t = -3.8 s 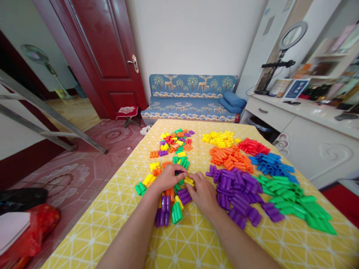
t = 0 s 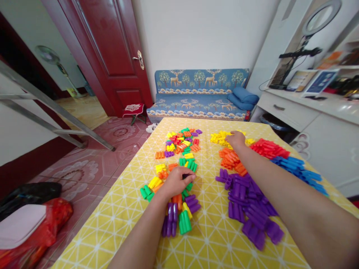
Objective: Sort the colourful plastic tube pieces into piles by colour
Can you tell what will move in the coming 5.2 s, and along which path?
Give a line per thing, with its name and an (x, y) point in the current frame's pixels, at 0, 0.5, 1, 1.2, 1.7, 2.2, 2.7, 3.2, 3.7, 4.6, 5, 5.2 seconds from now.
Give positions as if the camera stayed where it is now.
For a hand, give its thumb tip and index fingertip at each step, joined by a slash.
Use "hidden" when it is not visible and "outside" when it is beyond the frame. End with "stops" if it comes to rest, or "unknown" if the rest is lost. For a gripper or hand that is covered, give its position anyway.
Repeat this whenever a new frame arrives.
heap of mixed-colour tube pieces: (175, 169) (175, 169) (176, 181) (174, 178) (179, 175) (180, 174) (183, 181) (181, 183) (177, 179) stops
left hand: (196, 177)/(196, 180) (195, 174)/(197, 178) (161, 150)/(177, 151) (141, 148)/(154, 147) (173, 162)/(173, 157) (188, 141)/(187, 137) (205, 137)/(201, 131) (201, 146)/(200, 141) (196, 159)/(199, 159) (196, 151)/(197, 151) (182, 138)/(181, 135) (174, 138)/(172, 134)
right hand: (227, 136)/(227, 133) (192, 188)/(195, 172) (178, 219)/(181, 187) (185, 204)/(190, 179) (190, 170)/(197, 159) (201, 168)/(199, 162) (203, 167)/(201, 162) (205, 166)/(202, 162) (215, 166)/(208, 163) (198, 166)/(205, 157) (205, 165)/(201, 162) (203, 165)/(199, 163)

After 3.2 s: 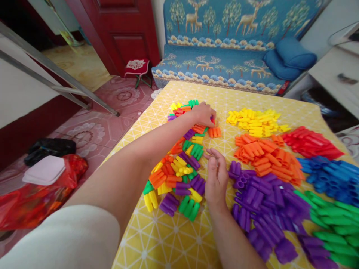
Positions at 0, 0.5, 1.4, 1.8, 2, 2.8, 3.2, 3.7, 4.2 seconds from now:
purple tube piece: hidden hidden (189, 150) (189, 150) (189, 150) (189, 150) (189, 150) (190, 152) (198, 153)
left hand: (213, 126)/(213, 119) (204, 149)/(208, 147) (206, 135)/(206, 133) (188, 115)/(188, 110) (179, 111)/(178, 105) (179, 142)/(181, 133) (174, 149)/(177, 136) (176, 152)/(181, 143) (176, 151)/(181, 143)
right hand: (214, 159)/(211, 150) (229, 162)/(219, 154) (204, 157)/(216, 144) (214, 157)/(209, 151) (213, 157)/(207, 151) (209, 157)/(202, 152) (198, 163)/(197, 151) (188, 163)/(192, 148) (196, 160)/(200, 148)

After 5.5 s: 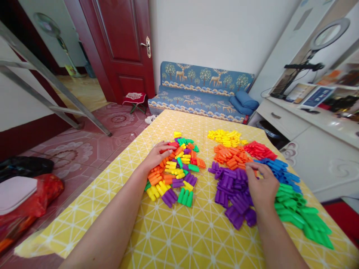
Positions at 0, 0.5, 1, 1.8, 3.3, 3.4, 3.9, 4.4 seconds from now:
red tube piece: (194, 161) (193, 161) (193, 161) (209, 147) hidden hidden hidden hidden
single purple tube piece: hidden hidden hidden (199, 166) (199, 166) (199, 166) (197, 165) (214, 172)
right hand: (248, 167)/(245, 167) (196, 171)/(190, 158) (190, 164)/(189, 159) (209, 149)/(209, 145) (239, 139)/(242, 134) (220, 147)/(218, 144) (199, 166)/(195, 167) (213, 174)/(209, 177)

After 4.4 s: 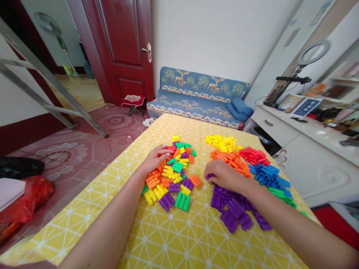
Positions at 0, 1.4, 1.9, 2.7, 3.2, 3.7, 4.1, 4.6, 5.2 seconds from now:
purple tube piece: hidden (188, 150) (188, 148) (193, 147) (190, 146) (202, 151) (203, 171) stops
orange tube piece: (196, 180) (196, 180) (196, 180) (196, 180) (196, 180) (196, 180) (196, 180) (200, 182) (230, 143)
right hand: (210, 178)/(206, 181) (188, 151)/(188, 148) (188, 151)/(188, 147) (192, 148)/(193, 145) (190, 148)/(189, 146) (202, 153)/(202, 150) (204, 167)/(204, 169) (200, 191)/(193, 180) (222, 149)/(223, 143)

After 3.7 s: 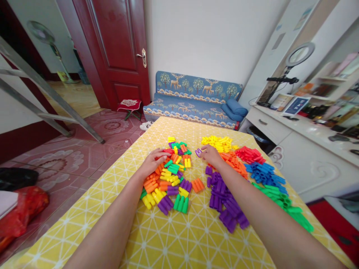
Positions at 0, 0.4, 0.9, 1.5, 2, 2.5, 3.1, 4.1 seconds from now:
purple tube piece: (199, 152) (201, 172) (203, 173) stops
orange tube piece: (198, 185) (198, 185) (196, 183) (224, 144) hidden hidden hidden hidden
left hand: (167, 156)/(170, 155) (167, 156)/(170, 155) (167, 156)/(170, 154) (167, 156)/(170, 154) (167, 156)/(170, 154) (167, 156)/(170, 154) (167, 156)/(170, 154) (183, 154)/(188, 153)
right hand: (199, 155)/(199, 151) (201, 168)/(202, 170) (198, 192)/(191, 182) (217, 149)/(219, 144) (231, 153)/(229, 155) (192, 155)/(190, 150) (193, 158)/(185, 158) (195, 158)/(190, 156)

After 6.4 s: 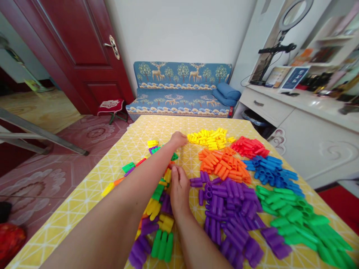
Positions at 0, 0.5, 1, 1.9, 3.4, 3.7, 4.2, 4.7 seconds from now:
yellow tube piece: (153, 143) (153, 144) (150, 145) (189, 138) stops
right hand: (175, 167)/(169, 166) (173, 169)/(172, 165) (186, 167)/(183, 163) (186, 167)/(183, 163) (169, 174)/(173, 161) (170, 175)/(172, 162) (169, 178)/(168, 166) (167, 176)/(166, 171)

